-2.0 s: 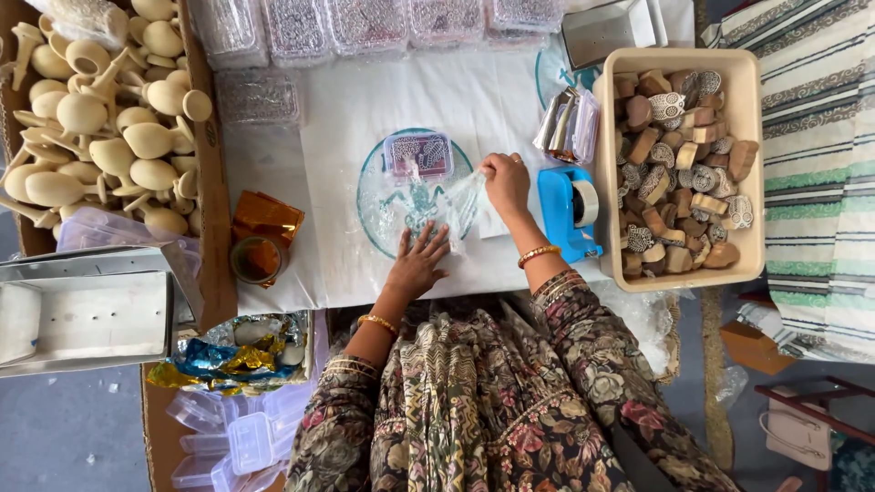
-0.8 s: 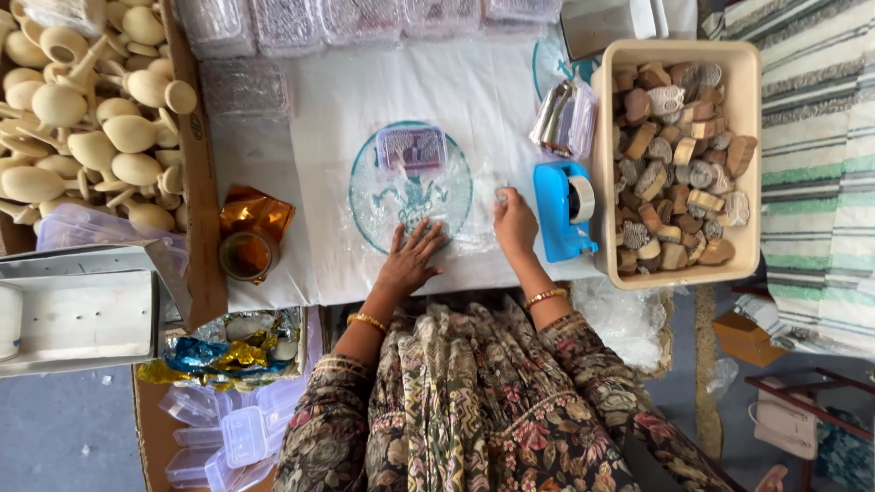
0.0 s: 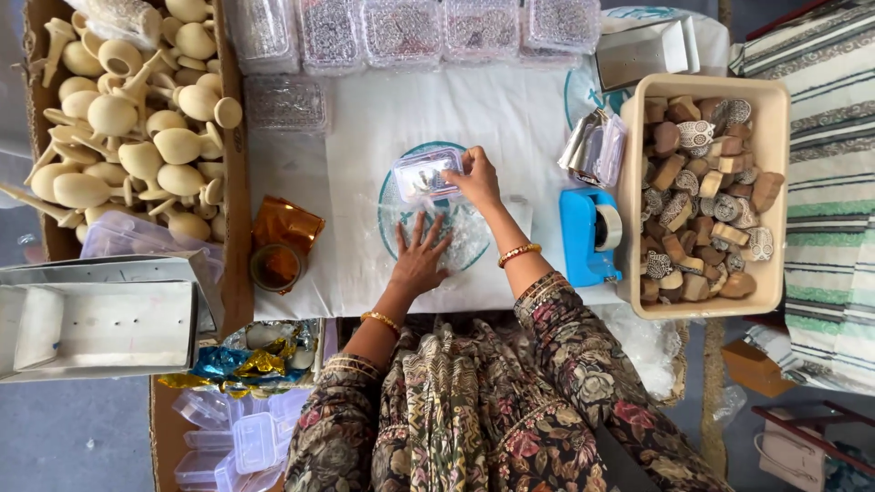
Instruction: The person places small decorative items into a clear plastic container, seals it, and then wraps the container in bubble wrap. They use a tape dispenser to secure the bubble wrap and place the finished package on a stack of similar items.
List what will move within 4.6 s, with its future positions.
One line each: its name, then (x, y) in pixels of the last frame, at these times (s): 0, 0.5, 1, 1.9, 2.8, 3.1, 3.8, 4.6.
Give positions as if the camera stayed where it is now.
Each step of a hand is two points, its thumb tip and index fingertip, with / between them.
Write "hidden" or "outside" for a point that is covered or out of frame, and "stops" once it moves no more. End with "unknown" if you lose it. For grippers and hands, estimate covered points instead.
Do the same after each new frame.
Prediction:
small clear lilac plastic container with decorative blocks: (429, 176) (523, 98) (452, 157) (441, 198) (455, 219) (451, 218) (451, 213) (460, 202)
clear bubble wrap sheet: (428, 225) (445, 197) (427, 207) (442, 221) (449, 218) (443, 215) (449, 212) (461, 190)
left hand: (450, 274)/(453, 232) (449, 247)/(464, 203) (434, 244)/(424, 200) (484, 273)/(492, 247) (405, 212)/(398, 189) (391, 198)/(374, 173) (419, 199)/(422, 178) (465, 166)/(461, 162)
right hand: (442, 173)/(463, 160) (542, 114)/(560, 101) (484, 146)/(477, 142) (461, 184)/(457, 181) (477, 213)/(477, 198) (474, 211)/(474, 197) (477, 205)/(485, 187) (478, 154)/(485, 146)

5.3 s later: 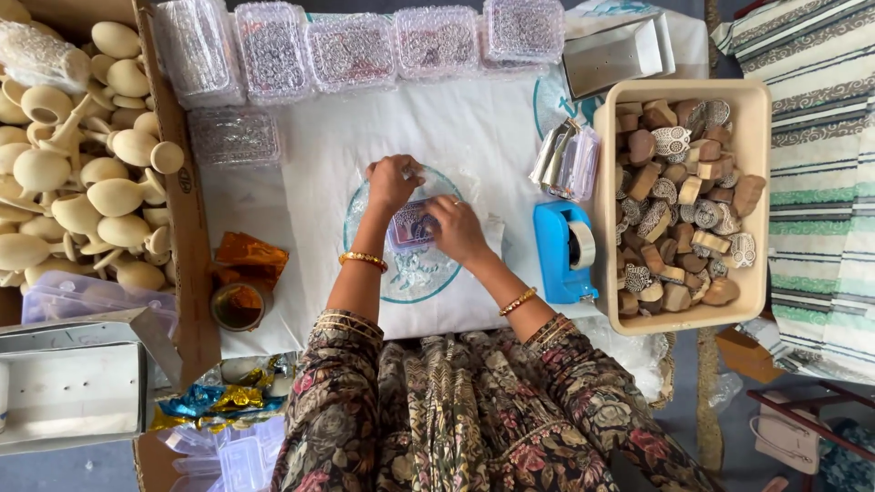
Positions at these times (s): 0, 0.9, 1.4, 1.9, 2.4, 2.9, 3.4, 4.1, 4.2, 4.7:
small clear lilac plastic container with decorative blocks: (420, 223) (429, 224) (422, 230) (421, 238) (421, 241) (422, 231) (422, 232) (422, 227) (424, 224) (417, 221)
clear bubble wrap sheet: (422, 223) (420, 239) (419, 239) (420, 240) (416, 240) (413, 240) (410, 237) (408, 238) (410, 234) (416, 226)
left hand: (420, 182)/(417, 170) (419, 216)/(426, 204) (418, 191)/(417, 187) (406, 189)/(404, 185) (405, 191)/(398, 186) (408, 192)/(402, 186) (406, 194)/(401, 186) (411, 202)/(411, 195) (408, 210)/(411, 201) (426, 257)/(421, 223)
right hand: (433, 225)/(425, 216) (446, 237)/(452, 219) (430, 245)/(415, 214) (428, 260)/(407, 221) (426, 265)/(428, 213) (432, 242)/(436, 229) (425, 241)/(430, 234) (414, 236)/(425, 236) (413, 237)/(432, 233) (445, 229)/(471, 201)

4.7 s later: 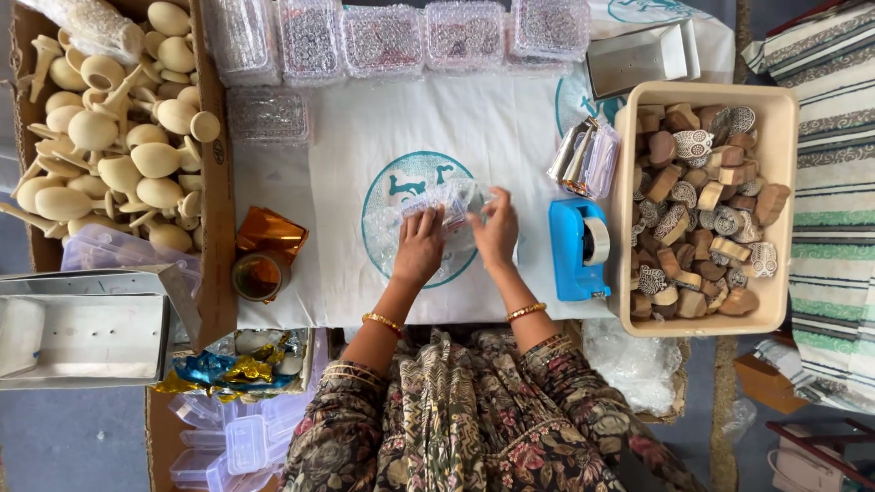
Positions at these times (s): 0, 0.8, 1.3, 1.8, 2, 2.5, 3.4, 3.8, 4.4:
left hand: (442, 243)/(438, 208) (429, 243)/(440, 224) (427, 247)/(439, 218) (429, 251)/(443, 223) (433, 239)/(442, 222) (432, 232)/(432, 225) (435, 224)/(437, 209) (438, 221)/(420, 180) (422, 212)/(421, 202)
right hand: (461, 217)/(489, 191) (453, 228)/(428, 216) (452, 237)/(453, 236) (451, 234)/(449, 229) (452, 235)/(449, 229) (447, 235)/(440, 211) (445, 225)/(442, 206) (447, 235)/(444, 212) (451, 242)/(441, 232)

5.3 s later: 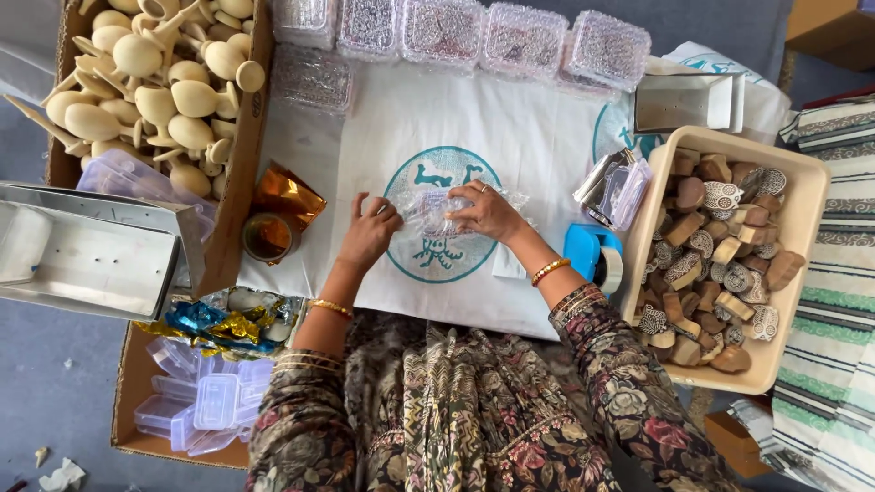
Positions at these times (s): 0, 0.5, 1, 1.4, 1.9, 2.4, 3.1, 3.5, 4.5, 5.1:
clear bubble wrap sheet: (442, 212) (440, 211) (441, 211) (442, 212) (443, 210) (448, 211) (450, 208) (447, 207) (459, 207) (466, 210)
left hand: (394, 227)/(397, 224) (405, 237)/(400, 221) (402, 206)/(376, 188) (387, 192)/(377, 181) (403, 206)/(393, 204) (440, 205)/(439, 205) (439, 225)/(442, 192) (440, 220)/(442, 194) (456, 225)/(439, 194) (457, 223)/(438, 193)
right hand: (456, 234)/(447, 218) (456, 234)/(448, 218) (457, 234)/(448, 219) (457, 236)/(448, 219) (457, 235)/(446, 218) (457, 230)/(449, 216) (452, 225)/(447, 209) (452, 221)/(450, 197) (509, 202)/(509, 181) (503, 230)/(502, 224)

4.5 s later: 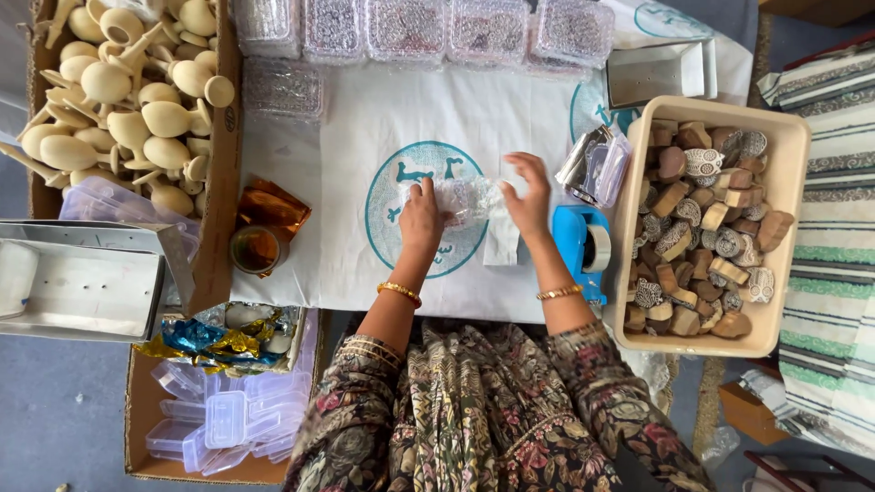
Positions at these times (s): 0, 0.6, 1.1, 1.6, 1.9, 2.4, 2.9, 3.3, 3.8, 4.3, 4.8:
small clear lilac plastic container with decorative blocks: (436, 201) (442, 202) (442, 205) (439, 205) (435, 203) (436, 203) (434, 212) (434, 207) (444, 213) (433, 219) (418, 213)
clear bubble wrap sheet: (450, 200) (456, 202) (456, 203) (448, 204) (438, 202) (436, 201) (437, 211) (434, 204) (444, 213) (433, 219) (418, 211)
left hand: (448, 218)/(429, 189) (450, 216)/(427, 187) (449, 217)/(426, 190) (449, 220)/(424, 190) (441, 217)/(423, 191) (440, 203)/(426, 191) (433, 206)/(423, 189) (440, 208)/(425, 190) (437, 215)/(424, 189) (429, 219)/(426, 184) (425, 227)/(388, 202)
right hand: (498, 188)/(495, 168) (495, 217)/(494, 212) (493, 205)/(506, 176) (476, 206)/(488, 199) (452, 209)/(457, 199) (457, 220)/(444, 199) (451, 206)/(451, 197) (444, 200)/(444, 197) (453, 221)/(472, 195) (440, 216)/(426, 189) (437, 219)/(429, 205)

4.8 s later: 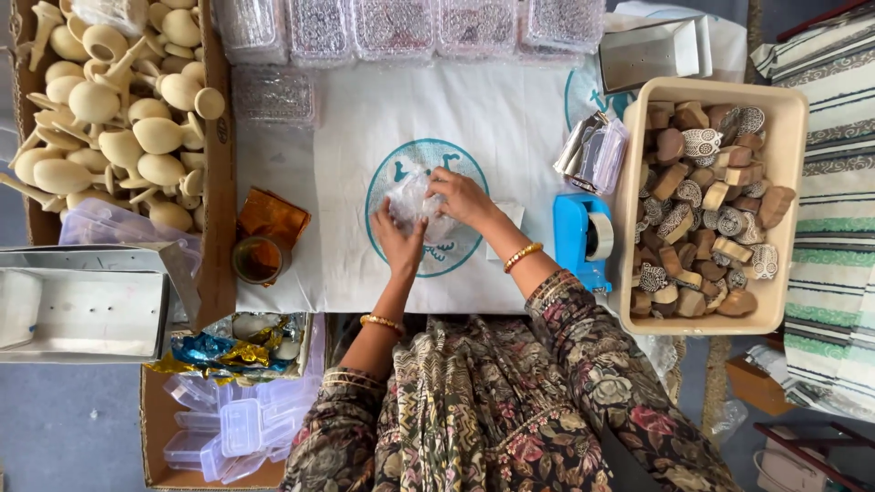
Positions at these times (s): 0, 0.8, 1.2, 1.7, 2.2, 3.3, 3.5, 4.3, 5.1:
small clear lilac plastic container with decorative blocks: (417, 206) (419, 194) (423, 190) (430, 195) (431, 197) (429, 195) (429, 193) (427, 191) (430, 185)
clear bubble wrap sheet: (417, 205) (419, 191) (423, 188) (431, 193) (433, 195) (430, 193) (431, 191) (428, 188) (431, 182)
strip of clear tape: hidden hidden hidden hidden (596, 286) (599, 286) (595, 287) (588, 288) (539, 300)
left hand: (424, 220)/(386, 197) (425, 216)/(421, 184) (428, 214)/(429, 193) (436, 211)/(432, 192) (437, 213)/(432, 194) (434, 212)/(430, 191) (434, 209)/(430, 190) (431, 207)/(427, 187) (436, 201)/(430, 183)
right hand: (437, 211)/(427, 197) (439, 206)/(436, 192) (437, 205)/(434, 193) (524, 248)/(520, 241) (609, 296)/(606, 295) (610, 284)/(609, 291) (605, 288)/(605, 295) (601, 294)/(596, 293) (541, 296)/(540, 296)

